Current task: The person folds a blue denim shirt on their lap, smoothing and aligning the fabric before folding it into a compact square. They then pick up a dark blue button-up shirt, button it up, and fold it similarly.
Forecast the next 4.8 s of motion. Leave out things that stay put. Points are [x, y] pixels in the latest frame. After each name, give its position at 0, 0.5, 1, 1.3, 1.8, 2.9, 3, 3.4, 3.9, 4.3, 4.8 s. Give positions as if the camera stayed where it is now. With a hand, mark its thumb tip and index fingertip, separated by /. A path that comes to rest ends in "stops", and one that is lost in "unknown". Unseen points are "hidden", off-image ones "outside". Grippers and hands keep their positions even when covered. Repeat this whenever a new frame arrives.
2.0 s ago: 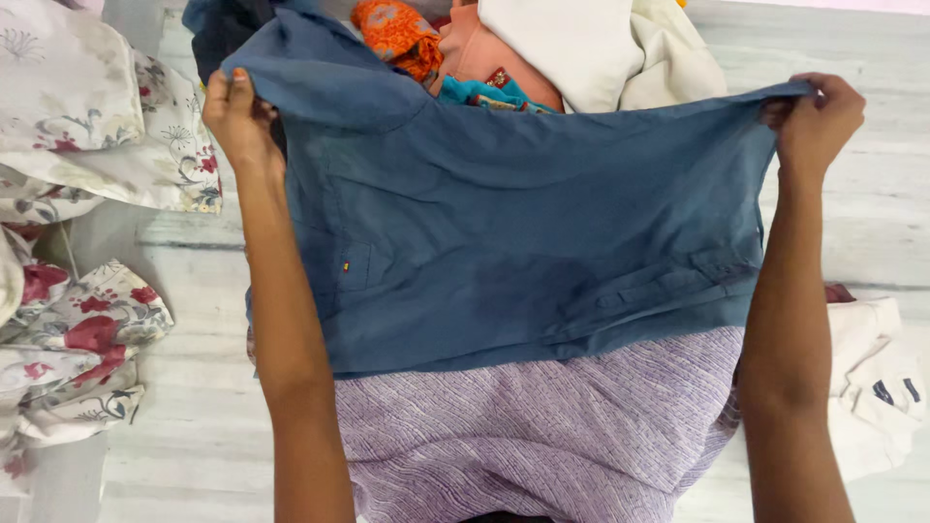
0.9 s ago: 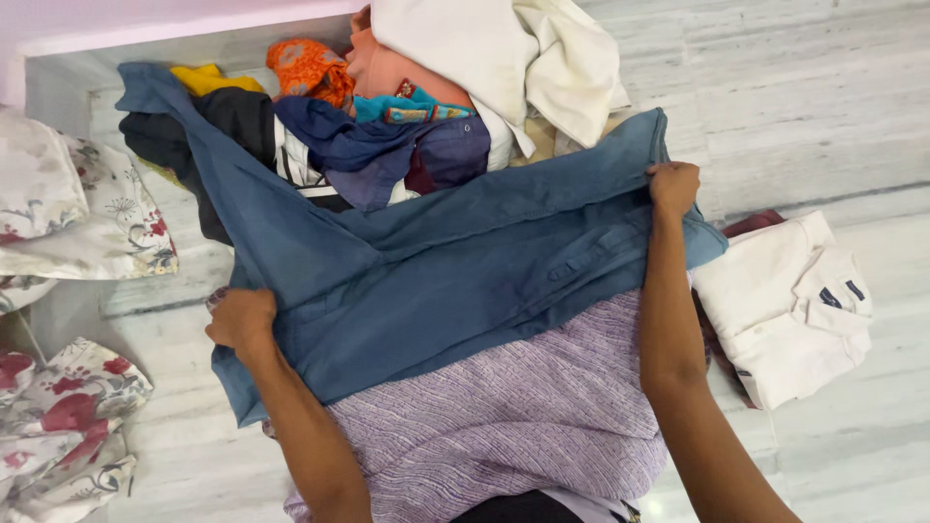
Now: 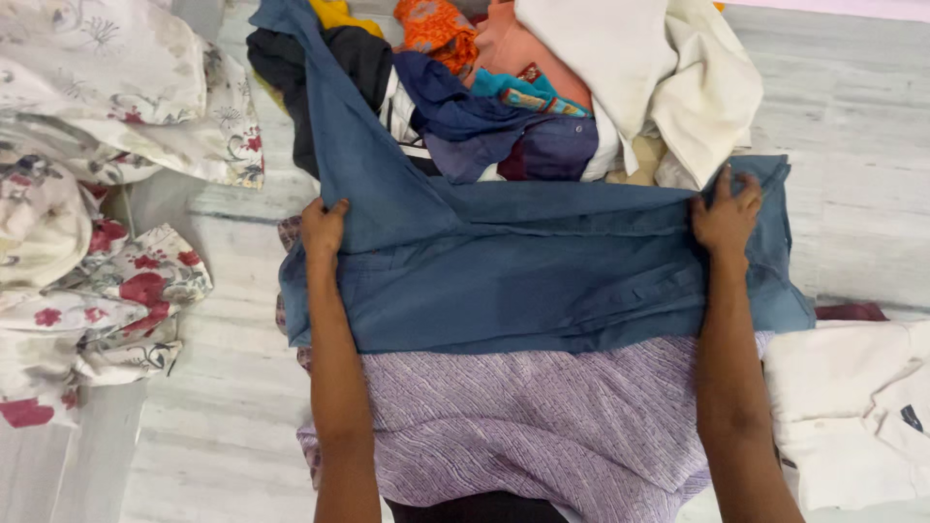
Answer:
blue denim shirt: [523, 261] [508, 263] [494, 265] [503, 268] [477, 260] [531, 269] [525, 272] [517, 263] [506, 262] [513, 265] [519, 267]
left hand: [345, 202]/[336, 205] [339, 207]/[330, 188] [352, 219]/[345, 197] [360, 222]/[354, 201] [338, 215]/[353, 192] [443, 251]/[453, 231] [389, 226]/[395, 210] [362, 247]/[356, 238] [322, 216]/[326, 209] [335, 202]/[330, 201] [341, 198]/[339, 199]
right hand: [691, 199]/[726, 168] [478, 199]/[477, 183] [357, 145]/[333, 110] [347, 162]/[322, 152] [439, 322]/[418, 314] [539, 344]/[531, 325] [668, 293]/[646, 292] [731, 257]/[715, 235] [745, 234]/[731, 204] [742, 231]/[736, 213] [714, 221]/[720, 213]

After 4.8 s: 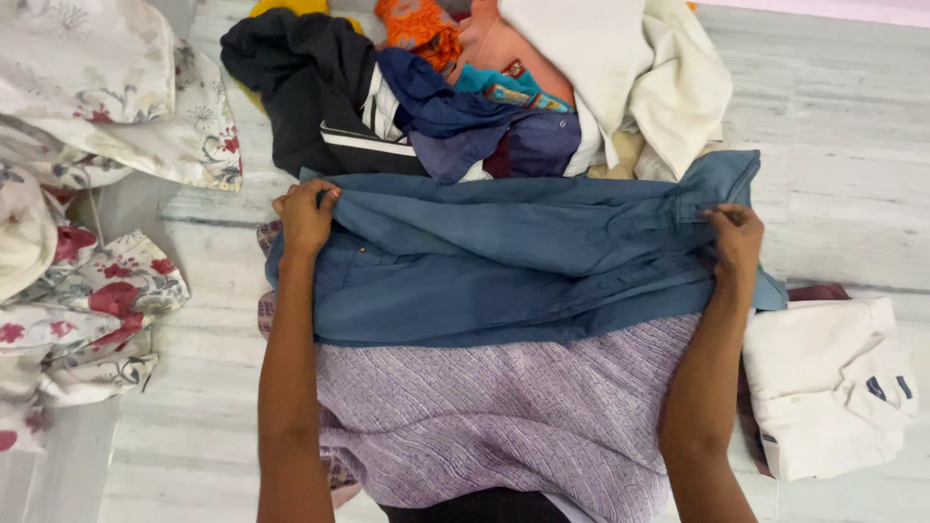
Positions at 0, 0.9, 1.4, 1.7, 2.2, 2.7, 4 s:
blue denim shirt: [520, 257] [524, 260] [518, 261] [532, 257] [545, 243] [521, 232] [502, 253]
left hand: [339, 189]/[336, 190] [344, 194]/[333, 173] [360, 199]/[344, 180] [351, 186]/[337, 182] [341, 158]/[329, 159] [317, 162]/[284, 138] [729, 273]/[728, 237]
right hand: [710, 210]/[716, 202] [727, 207]/[744, 210] [702, 186]/[750, 172] [728, 185]/[746, 181] [765, 179]/[782, 175] [767, 179]/[807, 170] [768, 283]/[787, 285]

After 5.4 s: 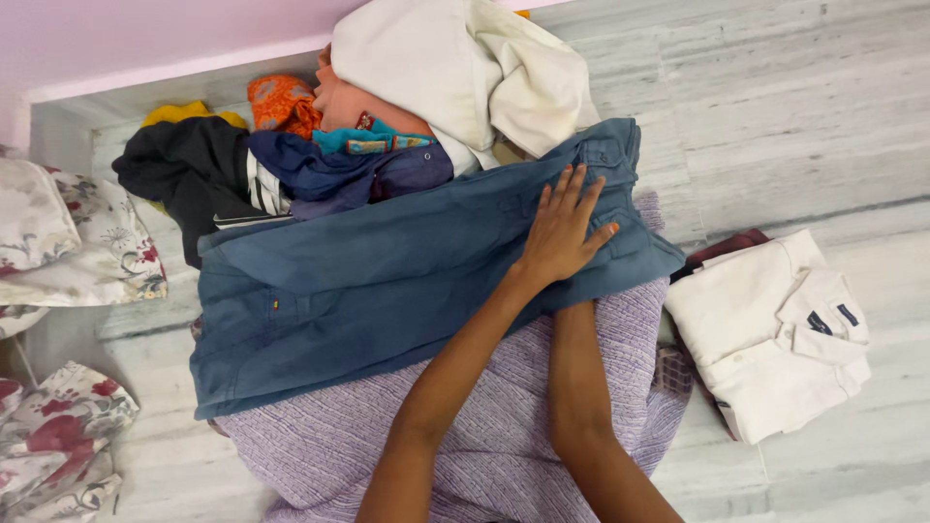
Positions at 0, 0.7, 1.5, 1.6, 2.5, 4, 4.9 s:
blue denim shirt: [421, 273] [404, 260] [322, 279] [314, 281] [322, 282] [425, 243] [366, 276]
left hand: [612, 229]/[598, 180] [447, 228]/[472, 201] [317, 267]/[309, 257] [313, 273]/[304, 261] [362, 331]/[357, 324] [447, 356]/[445, 321] [298, 296]/[333, 279]
right hand: [589, 209]/[590, 200] [423, 265]/[422, 215] [434, 216]/[431, 204] [427, 225]/[422, 218] [470, 206]/[471, 196] [556, 195]/[538, 144] [303, 363]/[256, 297]

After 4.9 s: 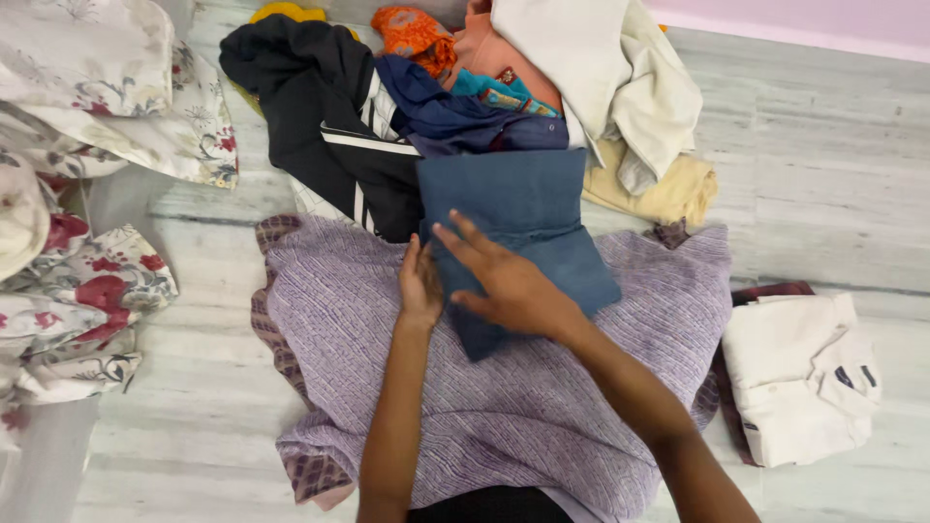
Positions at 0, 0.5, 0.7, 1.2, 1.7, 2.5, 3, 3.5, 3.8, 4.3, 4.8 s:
blue denim shirt: [511, 240] [500, 250] [502, 247] [505, 250] [504, 246] [544, 327] [524, 355] [539, 320] [533, 267] [485, 131] [496, 136]
left hand: [418, 240]/[447, 234] [436, 252]/[421, 236] [439, 253]/[434, 237] [435, 261]/[419, 239] [433, 253]/[413, 237] [491, 296]/[538, 296] [466, 336]/[505, 319] [417, 279]/[434, 247] [448, 270]/[421, 209] [386, 188]/[359, 167] [434, 193]/[404, 181]
right hand: [457, 304]/[440, 227] [601, 225]/[598, 218] [581, 231]/[587, 225] [576, 246]/[580, 224] [574, 251]/[569, 242] [603, 455]/[554, 423] [660, 364]/[635, 325] [610, 306]/[636, 259] [621, 259]/[640, 207] [579, 199]/[604, 175] [571, 214]/[580, 192]

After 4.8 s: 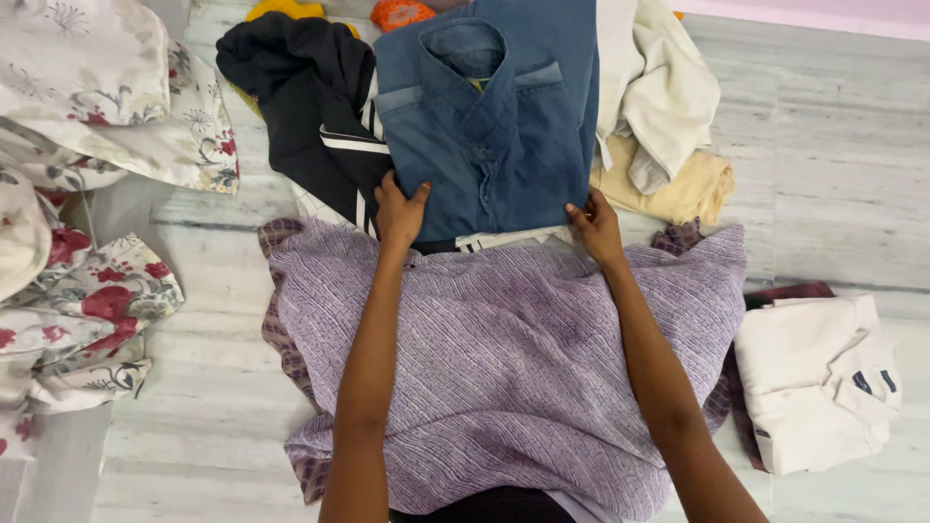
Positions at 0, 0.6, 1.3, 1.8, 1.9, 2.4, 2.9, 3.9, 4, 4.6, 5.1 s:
blue denim shirt: [490, 128] [483, 171] [480, 167] [479, 167] [479, 168] [481, 161] [479, 171] [488, 259] [488, 259] [493, 265] [491, 267]
left hand: [427, 188]/[397, 175] [409, 218]/[385, 207] [382, 205]/[384, 196] [397, 213]/[395, 190] [403, 211]/[395, 195] [409, 213]/[402, 202] [388, 112]/[385, 102] [396, 380]/[411, 361] [405, 269]/[414, 260] [397, 152]/[384, 146] [398, 154]/[380, 157]
right hand: [568, 207]/[576, 185] [572, 239]/[583, 230] [564, 207]/[561, 192] [581, 213]/[581, 200] [581, 212]/[580, 196] [555, 209]/[555, 188] [577, 113]/[571, 116] [629, 356]/[587, 339] [590, 259]/[574, 252] [566, 143]/[577, 157] [544, 145]/[550, 141]

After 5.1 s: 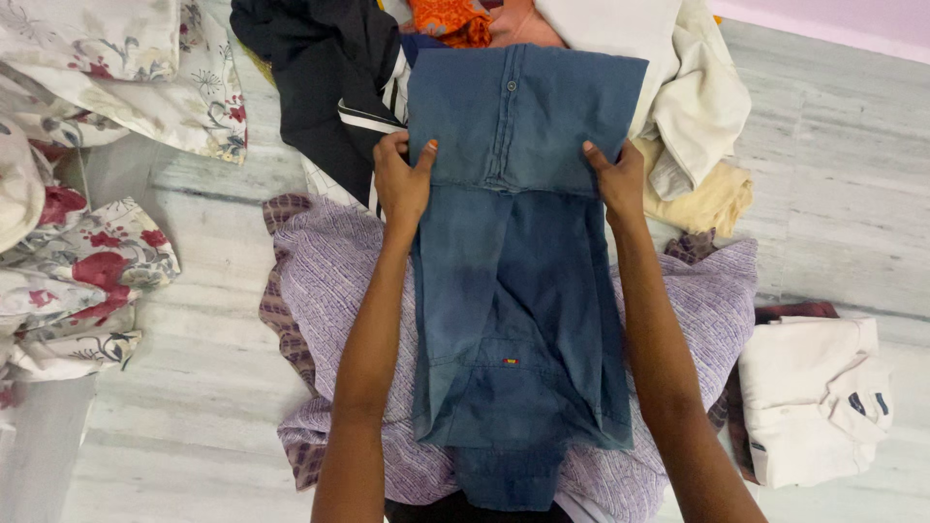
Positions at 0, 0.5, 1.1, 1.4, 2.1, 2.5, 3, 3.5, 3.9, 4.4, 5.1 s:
blue denim shirt: [517, 269] [515, 265] [516, 266] [518, 270] [520, 289] [514, 294] [526, 236] [534, 231] [535, 230] [548, 238] [541, 147]
left hand: [432, 139]/[411, 141] [408, 136]/[404, 138] [425, 151]/[430, 154] [439, 149]/[431, 160] [430, 212]/[421, 202] [412, 90]/[430, 127] [455, 90]/[417, 43] [442, 135]/[386, 79] [433, 300]/[471, 279] [446, 351]/[468, 343] [429, 121]/[434, 123]
right hand: [587, 144]/[592, 141] [620, 105]/[618, 101] [590, 143]/[595, 135] [588, 143]/[597, 138] [591, 189]/[597, 170] [626, 110]/[607, 116] [647, 54]/[643, 58] [524, 163]/[521, 119] [651, 344]/[622, 315] [642, 363]/[629, 354] [665, 147]/[651, 134]

